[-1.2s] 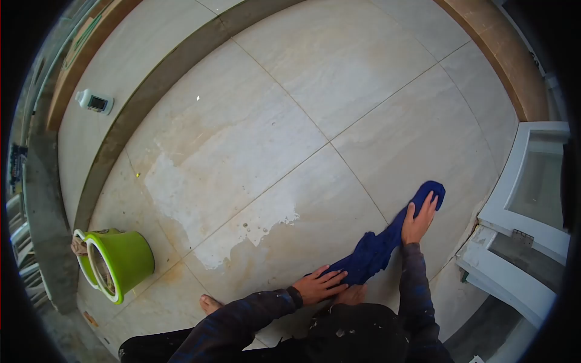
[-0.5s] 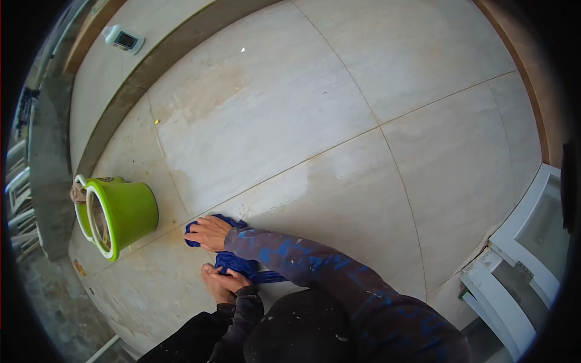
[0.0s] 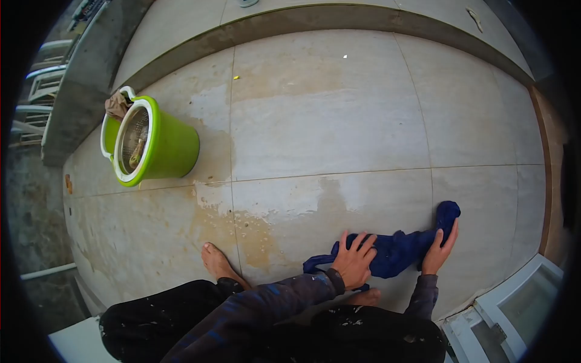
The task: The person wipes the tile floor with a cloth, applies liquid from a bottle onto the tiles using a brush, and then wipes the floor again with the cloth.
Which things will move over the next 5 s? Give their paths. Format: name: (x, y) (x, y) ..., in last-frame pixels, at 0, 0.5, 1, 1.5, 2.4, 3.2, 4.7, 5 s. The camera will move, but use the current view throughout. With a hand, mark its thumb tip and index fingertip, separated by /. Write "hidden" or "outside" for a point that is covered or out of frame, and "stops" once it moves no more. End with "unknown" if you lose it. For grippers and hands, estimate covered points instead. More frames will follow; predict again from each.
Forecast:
dark blue cloth: (398, 250) (409, 123) (296, 85) (223, 160) (329, 239) (332, 88) (131, 218) (127, 256)
left hand: (368, 271)/(377, 252) (395, 164)/(402, 142) (305, 138)/(304, 116) (247, 217)/(238, 196) (293, 289)/(307, 277) (345, 152)/(345, 131) (135, 236)/(132, 228) (121, 252)/(126, 248)
right hand: (438, 228)/(453, 218) (416, 83)/(425, 70) (277, 54)/(272, 41) (199, 142)/(189, 123) (345, 207)/(347, 197) (326, 50)/(334, 40) (122, 207)/(119, 201) (119, 245)/(120, 236)

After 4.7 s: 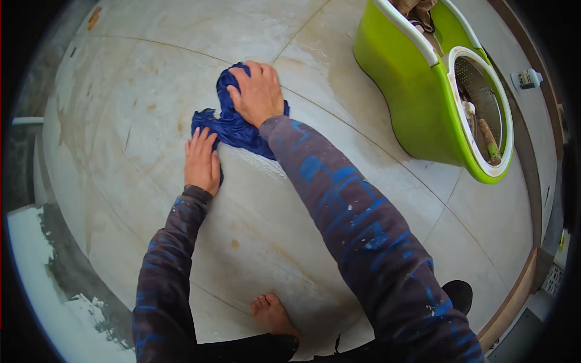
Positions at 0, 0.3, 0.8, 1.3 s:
dark blue cloth: (234, 123) (168, 186) (284, 39) hidden
left hand: (212, 156)/(212, 138) (150, 167)/(165, 163) outside unknown
right hand: (232, 92)/(234, 75) (167, 161)/(176, 140) outside/(282, 54) unknown

